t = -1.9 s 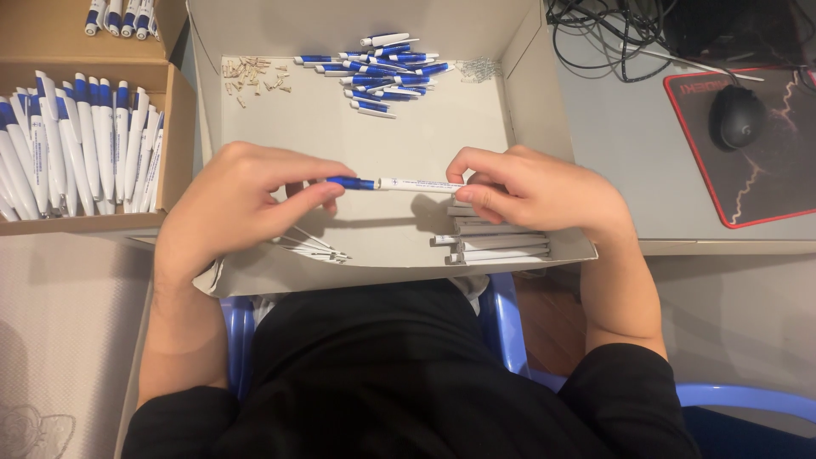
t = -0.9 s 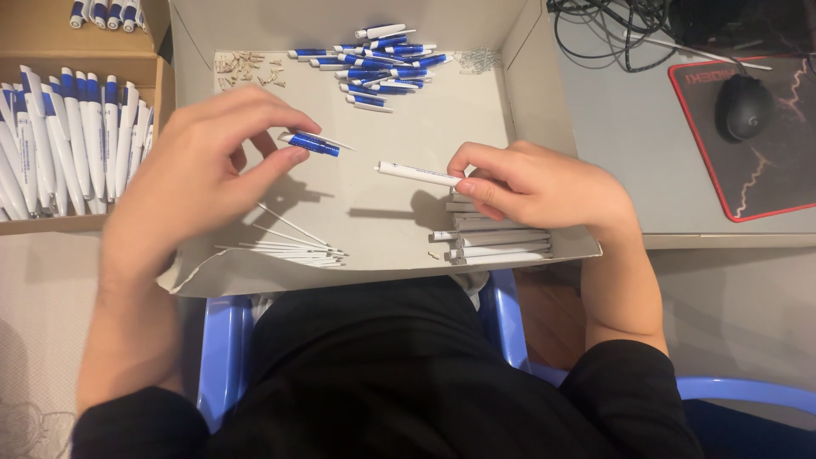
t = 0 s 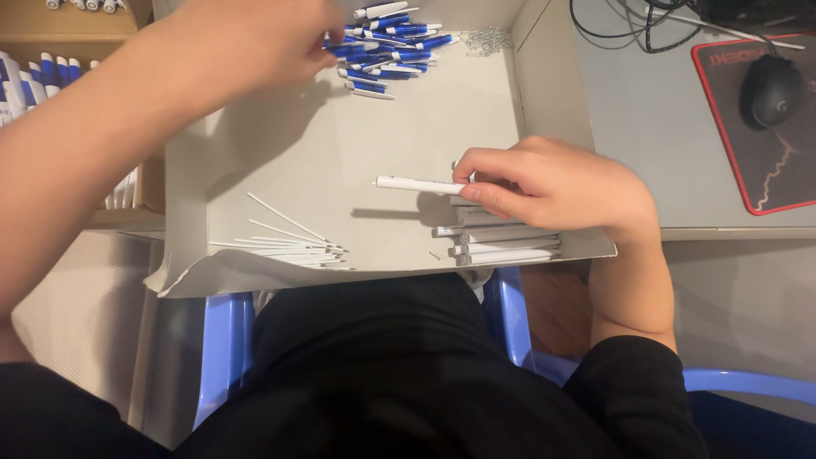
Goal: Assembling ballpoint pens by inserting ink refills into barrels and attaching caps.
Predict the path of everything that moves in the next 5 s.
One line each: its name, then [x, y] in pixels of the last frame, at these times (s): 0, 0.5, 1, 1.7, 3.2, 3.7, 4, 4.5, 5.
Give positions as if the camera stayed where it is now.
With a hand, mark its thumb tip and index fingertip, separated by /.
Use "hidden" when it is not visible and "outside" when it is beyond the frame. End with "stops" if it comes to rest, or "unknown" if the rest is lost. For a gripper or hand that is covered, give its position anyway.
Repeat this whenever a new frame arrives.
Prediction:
white printed pen barrel: [427, 186] [426, 187] [433, 193] [451, 219] [471, 215] [465, 160] [465, 154] [458, 143] [404, 152]
right hand: [470, 192]/[471, 198] [475, 193]/[471, 195] [484, 193]/[481, 198] [499, 214]/[486, 199] [509, 205]/[503, 197] [513, 164]/[493, 155] [515, 156]/[487, 150] [494, 146]/[480, 143] [403, 156]/[414, 145]

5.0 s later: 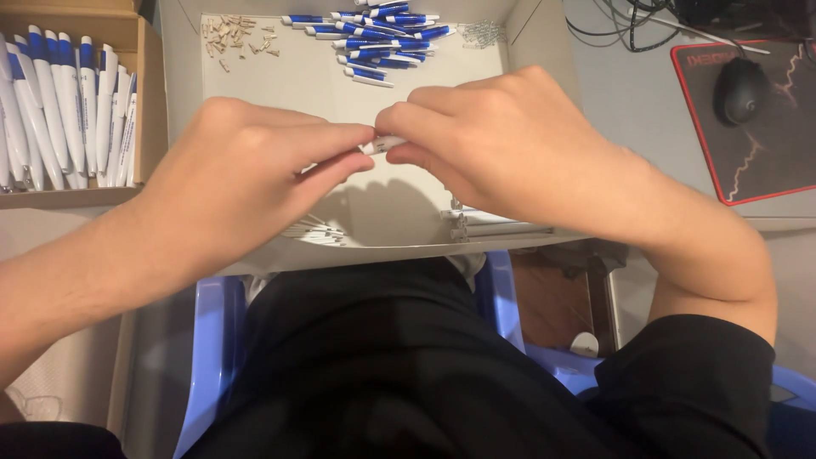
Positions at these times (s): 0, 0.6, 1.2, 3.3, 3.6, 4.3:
white printed pen barrel: [393, 142] [456, 132] [457, 128] hidden hidden hidden
thin white ink refill: hidden [379, 140] [374, 140] [285, 205] [293, 203] [288, 213]
left hand: [363, 162]/[358, 159] [311, 156]/[321, 152] [298, 151]/[298, 158] [221, 188]/[200, 205] [249, 188]/[246, 202] [190, 197]/[216, 212]
right hand: [391, 145]/[402, 135] [433, 150]/[407, 93] [456, 129]/[434, 113] unknown

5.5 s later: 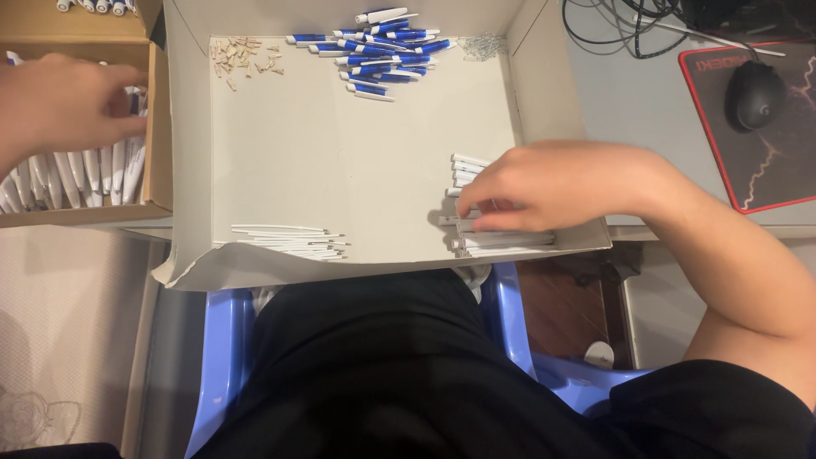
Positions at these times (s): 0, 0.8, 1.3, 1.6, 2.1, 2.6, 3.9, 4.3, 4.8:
blue pen cap with white clip: hidden hidden hidden hidden [122, 71] hidden [354, 182] [352, 184] [341, 176]
white printed pen barrel: hidden hidden hidden hidden [126, 131] hidden [416, 170] [414, 173] [412, 166]
left hand: [144, 119]/[143, 94] [137, 93]/[139, 88] [137, 90]/[143, 91] [141, 91]/[143, 84] [138, 76]/[133, 56] unknown
right hand: [479, 226]/[478, 228] [485, 164]/[489, 171] [485, 168]/[476, 165] [485, 171]/[476, 167] [486, 168]/[479, 159] [477, 138]/[472, 129] [455, 168]/[454, 179] [461, 163]/[465, 189] [468, 155]/[480, 183]

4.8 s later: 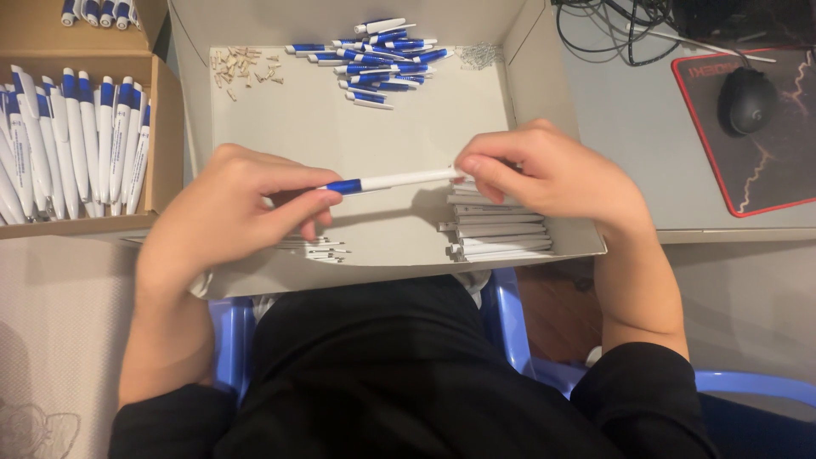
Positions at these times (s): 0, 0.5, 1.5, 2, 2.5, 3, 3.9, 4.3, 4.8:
left hand: [334, 201]/[353, 201] [327, 188]/[335, 193] [331, 189]/[343, 197] [329, 190]/[341, 194] [323, 186]/[350, 178] stops
right hand: [466, 166]/[479, 193] [463, 169]/[466, 180] [463, 165]/[459, 183] [464, 165]/[465, 188] [468, 162]/[461, 186] [467, 165]/[458, 183] stops

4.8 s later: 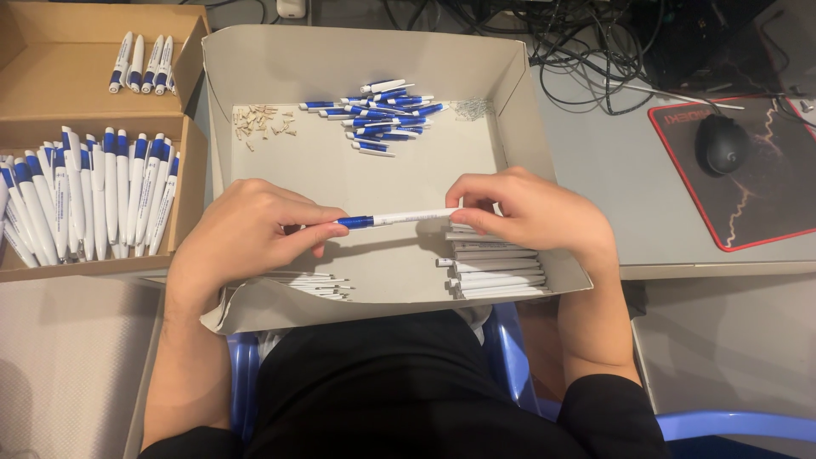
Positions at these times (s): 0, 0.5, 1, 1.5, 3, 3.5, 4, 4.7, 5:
blue pen cap with white clip: [353, 222] [354, 223] [354, 223] [352, 218] hidden hidden [384, 96] [386, 94] [378, 108]

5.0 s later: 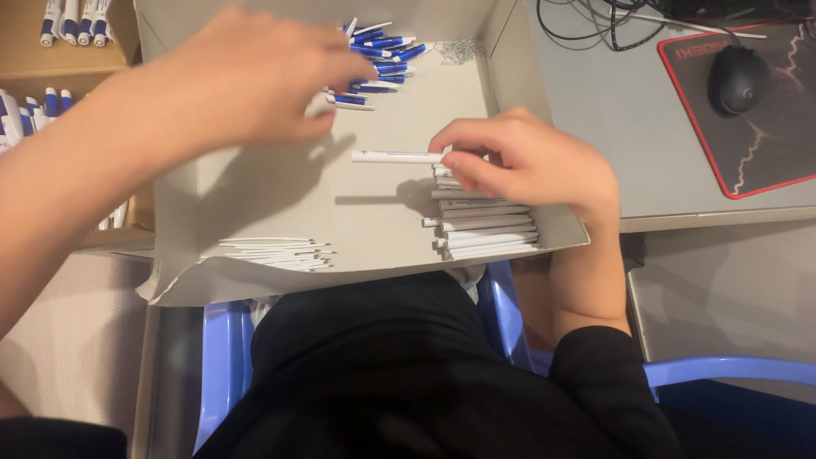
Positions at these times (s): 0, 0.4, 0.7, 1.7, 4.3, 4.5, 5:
white printed pen barrel: [403, 157] [415, 143] [413, 145] [398, 144] [478, 237] [481, 241] hidden
left hand: [328, 111]/[361, 78] [362, 170]/[371, 169] [381, 187]/[380, 176] [369, 181]/[383, 162] unknown
right hand: [451, 159]/[441, 168] [448, 132]/[428, 133] [416, 147]/[402, 132] [412, 136]/[397, 135] [504, 241]/[502, 231] [502, 243]/[503, 232] [499, 249]/[523, 241]

